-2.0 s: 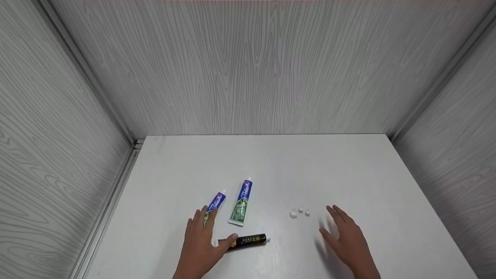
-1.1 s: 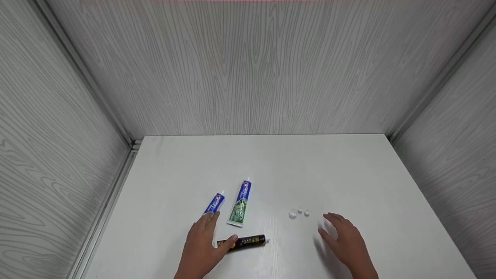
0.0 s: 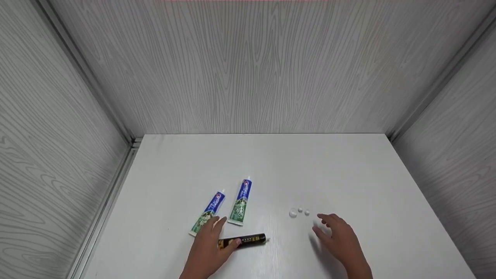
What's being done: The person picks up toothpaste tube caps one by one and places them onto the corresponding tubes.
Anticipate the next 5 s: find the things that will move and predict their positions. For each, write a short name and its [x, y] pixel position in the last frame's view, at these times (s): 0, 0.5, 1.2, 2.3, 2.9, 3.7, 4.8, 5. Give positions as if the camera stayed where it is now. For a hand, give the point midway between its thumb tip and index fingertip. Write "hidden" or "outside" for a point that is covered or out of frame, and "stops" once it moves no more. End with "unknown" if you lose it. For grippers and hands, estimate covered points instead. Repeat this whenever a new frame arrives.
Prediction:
black toothpaste tube: [243, 241] [243, 241] [243, 241] [243, 241] [246, 241] [245, 239] [252, 233] [252, 233]
large white cap: [293, 214] [293, 214] [293, 214] [292, 213] [293, 216] [293, 222] [287, 229] [286, 230]
left hand: [230, 225] [235, 231] [241, 235] [245, 240] [244, 240] [242, 238] [251, 231] [252, 231]
right hand: [311, 218] [303, 214] [293, 210] [286, 212] [287, 214] [288, 220] [280, 226] [280, 227]

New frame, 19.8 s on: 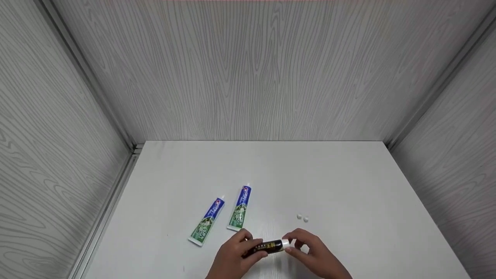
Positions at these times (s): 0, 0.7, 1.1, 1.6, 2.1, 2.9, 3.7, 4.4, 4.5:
black toothpaste tube: [260, 248] [260, 249] [261, 249] [259, 249] [252, 248] [248, 249] [246, 248] stops
large white cap: [285, 243] [284, 245] [286, 245] [284, 245] [276, 244] [272, 246] [269, 246] stops
left hand: [263, 244] [261, 245] [262, 245] [260, 245] [254, 245] [251, 248] [248, 245] [247, 239] [246, 238]
right hand: [279, 239] [278, 239] [279, 240] [278, 239] [283, 237] [288, 233] [293, 229] [298, 225] [298, 224]

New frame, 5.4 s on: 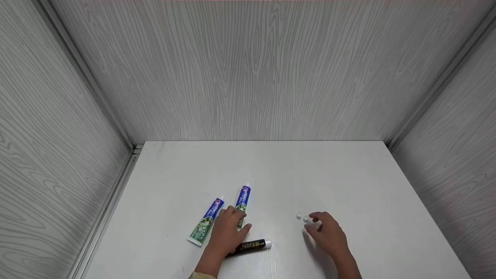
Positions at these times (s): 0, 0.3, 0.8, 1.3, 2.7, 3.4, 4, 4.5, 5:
blue and green toothpaste tube: [241, 207] [241, 207] [241, 207] [241, 206] [247, 206] [251, 210] [256, 220] [256, 224] [256, 229]
left hand: [246, 216] [244, 209] [238, 197] [241, 196] [246, 199] [251, 203] [258, 212] [259, 217] [259, 222]
right hand: [304, 217] [303, 216] [301, 214] [301, 214] [301, 215] [298, 212] [299, 215] [293, 214] [288, 217]

